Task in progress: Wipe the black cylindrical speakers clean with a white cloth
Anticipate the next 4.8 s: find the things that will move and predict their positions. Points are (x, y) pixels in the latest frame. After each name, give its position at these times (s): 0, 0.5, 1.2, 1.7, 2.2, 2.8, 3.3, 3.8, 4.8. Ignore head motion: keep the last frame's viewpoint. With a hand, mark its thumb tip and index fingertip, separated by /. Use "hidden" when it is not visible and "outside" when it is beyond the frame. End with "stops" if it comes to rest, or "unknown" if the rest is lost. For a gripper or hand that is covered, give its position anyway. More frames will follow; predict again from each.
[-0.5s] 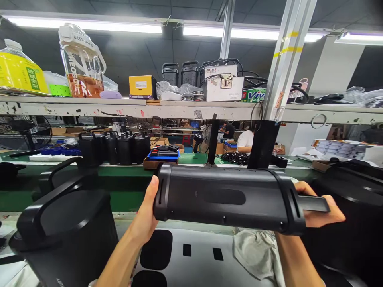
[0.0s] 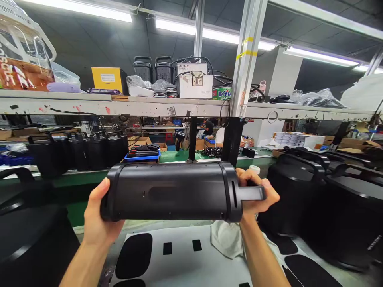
black cylindrical speaker with handle: (174, 192) (179, 234) (173, 235) (176, 232) stops
white cloth: (227, 238) (227, 238) (202, 227) (149, 233) (156, 270) (158, 264) (160, 265) (160, 262) (161, 260)
left hand: (111, 179)/(120, 177) (139, 221)/(141, 230) (138, 221)/(144, 226) (132, 230)/(139, 222) unknown
right hand: (262, 173)/(248, 190) (227, 226)/(227, 224) (200, 213)/(197, 200) (133, 251)/(127, 235) (147, 235)/(143, 229) (142, 227)/(136, 233) stops

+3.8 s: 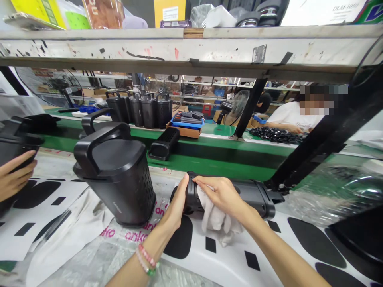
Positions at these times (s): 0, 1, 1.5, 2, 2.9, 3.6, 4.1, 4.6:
black cylindrical speaker with handle: (229, 198) (228, 197) (228, 197) (221, 196) (231, 208) (243, 216) (246, 214) (238, 211)
white cloth: (218, 217) (219, 216) (219, 214) (243, 191) (273, 205) (314, 213) (322, 226) (302, 221)
left hand: (186, 175)/(191, 175) (184, 178)/(191, 179) (183, 178)/(190, 178) (194, 179)/(192, 176) (201, 221)/(200, 179) (207, 231)/(196, 177) (206, 227)/(201, 180) (207, 223)/(200, 178)
right hand: (200, 184)/(190, 184) (199, 184)/(190, 185) (199, 185)/(193, 189) (247, 170)/(247, 167) (237, 195)/(231, 178) (313, 203)/(301, 203) (283, 197)/(278, 190) (259, 187)/(251, 184)

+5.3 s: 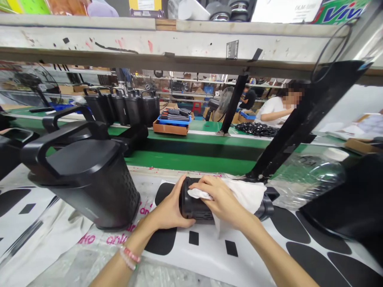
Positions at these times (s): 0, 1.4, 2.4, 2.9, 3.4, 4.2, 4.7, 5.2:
black cylindrical speaker with handle: (221, 201) (224, 202) (227, 218) (237, 221) (229, 204) (215, 173) (245, 191) (219, 166)
white cloth: (236, 196) (264, 179) (244, 212) (303, 231) hidden hidden hidden (296, 177)
left hand: (192, 222)/(183, 173) (190, 220)/(187, 178) (190, 229)/(189, 181) (196, 232)/(191, 182) (230, 221)/(209, 165) (227, 166)/(206, 135) (248, 205)/(233, 152) (214, 174)/(226, 139)
right hand: (206, 194)/(190, 189) (275, 160)/(271, 149) (212, 204)/(211, 186) (313, 211)/(291, 215) unknown

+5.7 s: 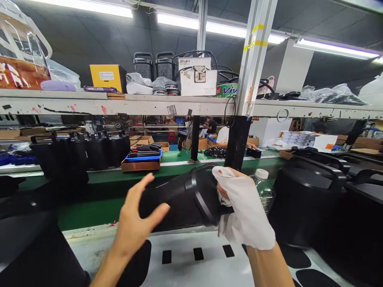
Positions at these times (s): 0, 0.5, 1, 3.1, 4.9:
black cylindrical speaker with handle: (183, 201) (181, 204) (191, 201) hidden (196, 182)
white cloth: (245, 211) (261, 226) (277, 229) (186, 215) (261, 167)
left hand: (165, 200)/(152, 175) (143, 187)/(154, 192) (152, 192)/(160, 194) unknown
right hand: (212, 171)/(219, 179) (224, 182)/(221, 183) (238, 174)/(236, 178) (162, 218)/(168, 188) (272, 168)/(262, 148)

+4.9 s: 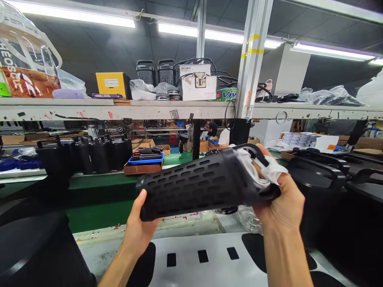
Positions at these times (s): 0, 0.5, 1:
black cylindrical speaker with handle: (200, 185) (192, 190) (153, 180)
white cloth: (262, 169) (233, 178) (159, 199)
left hand: (141, 193)/(158, 184) (149, 187)/(152, 183) (135, 184)/(144, 175)
right hand: (273, 170)/(262, 151) (228, 168)/(229, 170) (156, 200)/(152, 201)

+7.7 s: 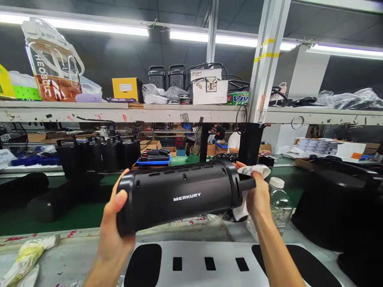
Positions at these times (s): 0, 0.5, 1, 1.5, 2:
black cylindrical speaker with handle: (181, 195) (210, 226) (209, 247) (206, 248) (206, 248)
white cloth: (250, 187) (279, 188) (239, 184) stops
left hand: (128, 186)/(129, 173) (180, 203)/(177, 189) (222, 234)/(203, 193) (220, 236)/(202, 193) (220, 238)/(202, 194)
right hand: (252, 166)/(237, 168) (274, 175)/(277, 190) (236, 174)/(239, 193) stops

